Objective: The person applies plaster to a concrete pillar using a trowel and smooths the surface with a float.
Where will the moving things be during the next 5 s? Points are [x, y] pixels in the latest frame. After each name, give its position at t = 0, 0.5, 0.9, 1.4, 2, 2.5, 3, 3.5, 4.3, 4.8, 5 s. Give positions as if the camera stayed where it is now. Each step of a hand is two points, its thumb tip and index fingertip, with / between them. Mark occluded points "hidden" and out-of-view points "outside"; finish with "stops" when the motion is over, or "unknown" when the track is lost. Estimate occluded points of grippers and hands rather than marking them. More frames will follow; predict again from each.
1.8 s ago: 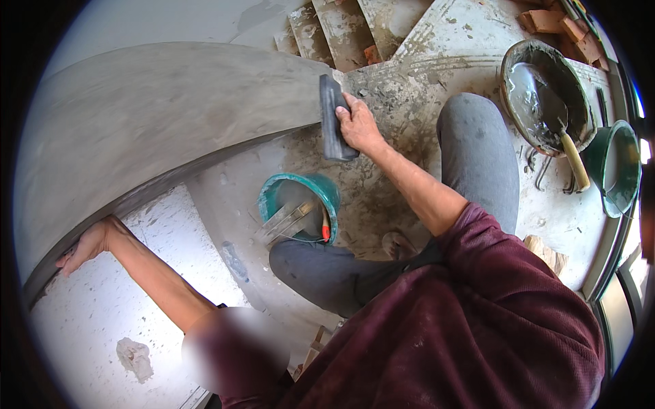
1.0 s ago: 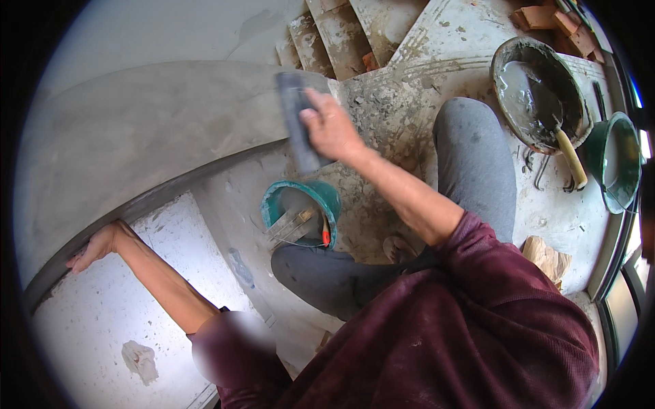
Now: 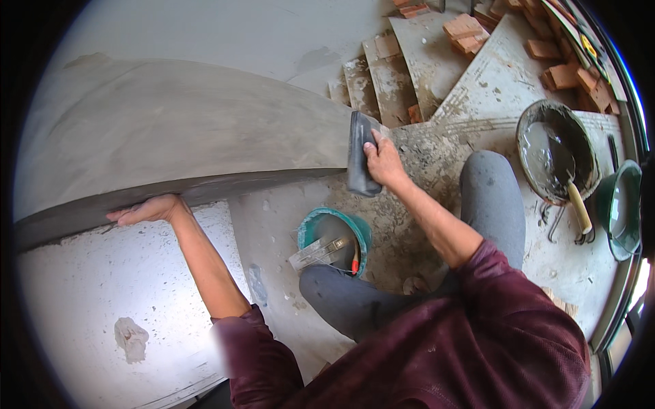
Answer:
dark grey sponge float: [362, 153] [331, 149] [163, 223] [337, 175] [382, 167] [320, 185] [418, 169] [383, 157] [394, 125] [379, 112] [364, 126]
left hand: [118, 229]/[107, 203] [121, 228]/[115, 217] [139, 198]/[117, 213] [118, 233]/[110, 222] [123, 230]/[111, 209] [150, 226]/[152, 211] [488, 323]/[489, 291] [547, 289]/[541, 276] [563, 240]/[556, 234] [561, 211]/[557, 206] [564, 221]/[560, 216]
right hand: [365, 142]/[371, 128] [337, 146]/[343, 120] [207, 207]/[193, 157] [344, 164]/[349, 142] [380, 155]/[383, 139] [342, 173]/[353, 148] [422, 163]/[436, 152] [387, 155]/[397, 148] [378, 119]/[379, 121] [361, 108]/[364, 109] [345, 113]/[349, 119]

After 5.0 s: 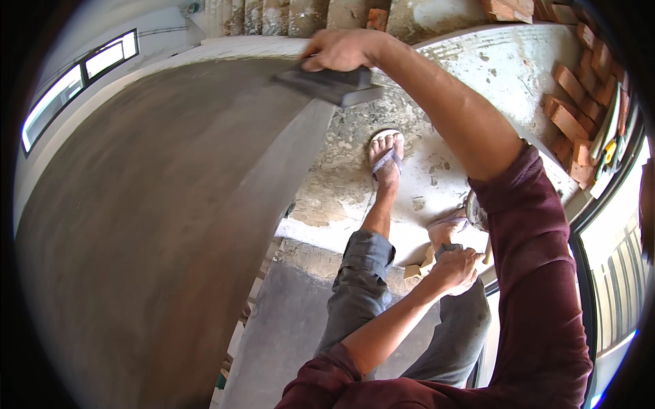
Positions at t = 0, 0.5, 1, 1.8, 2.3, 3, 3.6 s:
dark grey sponge float: [330, 85] [578, 276] [519, 250] [363, 63] [333, 38] [326, 50] [343, 67]
left hand: [472, 270]/[474, 259] [453, 276]/[455, 269] [437, 281]/[438, 276] [446, 263]/[450, 257] [453, 263]/[459, 255] stops
right hand: [309, 62]/[308, 57] [582, 281]/[589, 248] [526, 246]/[529, 241] [360, 49]/[360, 46] [317, 27]/[314, 20] [303, 37]/[303, 26] [327, 47]/[324, 37]

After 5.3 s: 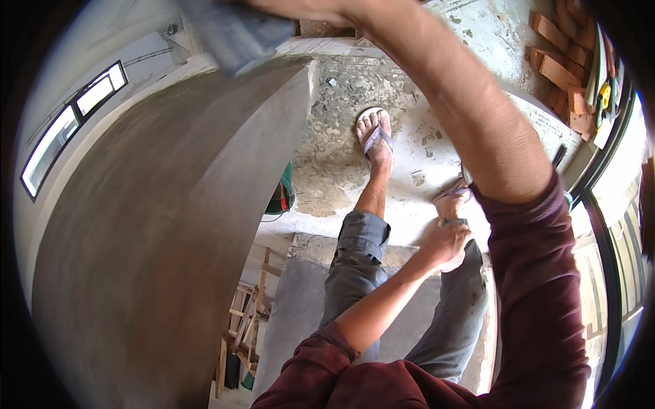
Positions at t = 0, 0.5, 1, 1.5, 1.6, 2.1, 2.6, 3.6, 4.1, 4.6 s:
dark grey sponge float: [235, 33] [299, 91] [298, 100] [293, 117] [298, 168] [314, 185] [286, 147] [314, 64] [310, 46] [271, 28]
left hand: [460, 249]/[465, 240] [461, 265]/[463, 257] [464, 265]/[466, 257] [476, 264]/[479, 248] [477, 267]/[479, 251] [473, 263]/[476, 250] [466, 262]/[471, 248] [458, 236]/[463, 223] [455, 233]/[460, 223] [457, 228]/[463, 215]
right hand: [176, 16]/[173, 9] [307, 93]/[319, 68] [310, 101]/[321, 77] [303, 123]/[313, 95] [308, 171]/[309, 137] [320, 186]/[320, 149] [296, 155]/[301, 118] [294, 58]/[303, 54] [295, 42]/[299, 31] [249, 25]/[256, 21]

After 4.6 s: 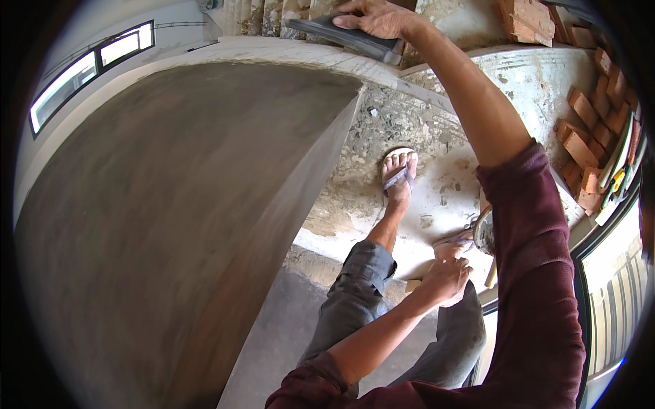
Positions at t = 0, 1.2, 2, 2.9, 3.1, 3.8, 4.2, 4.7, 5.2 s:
dark grey sponge float: [346, 37] [346, 112] [349, 147] [374, 121] [345, 124] [331, 166] [538, 269] hidden hidden
left hand: [460, 283]/[468, 272] [466, 294]/[473, 283] [467, 294]/[475, 283] [453, 312]/[459, 299] [452, 311]/[459, 297] [443, 309]/[452, 296] [389, 333]/[406, 317] [279, 359]/[281, 333] [396, 296]/[391, 270]
right hand: [327, 26]/[330, 23] [325, 94]/[327, 81] [314, 124]/[319, 100] [372, 124]/[391, 101] [350, 132]/[365, 105] [335, 183]/[348, 145] [548, 283]/[550, 255] unknown

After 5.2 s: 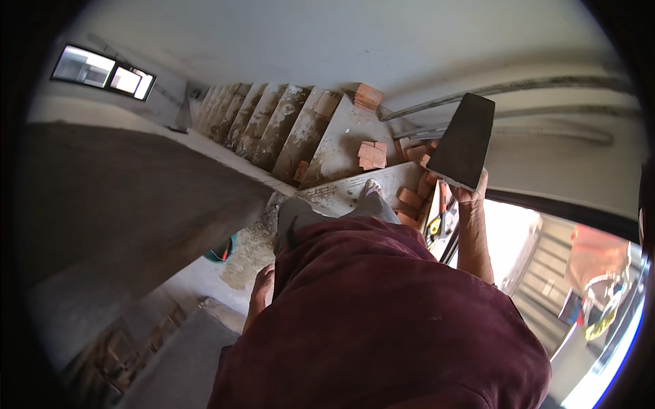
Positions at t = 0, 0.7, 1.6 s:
dark grey sponge float: [464, 142] [312, 73] [266, 179]
left hand: [279, 273]/[277, 267] [322, 218]/[315, 215] [318, 163]/[313, 172]
right hand: [475, 155]/[460, 141] [327, 69]/[312, 71] [267, 179]/[266, 181]

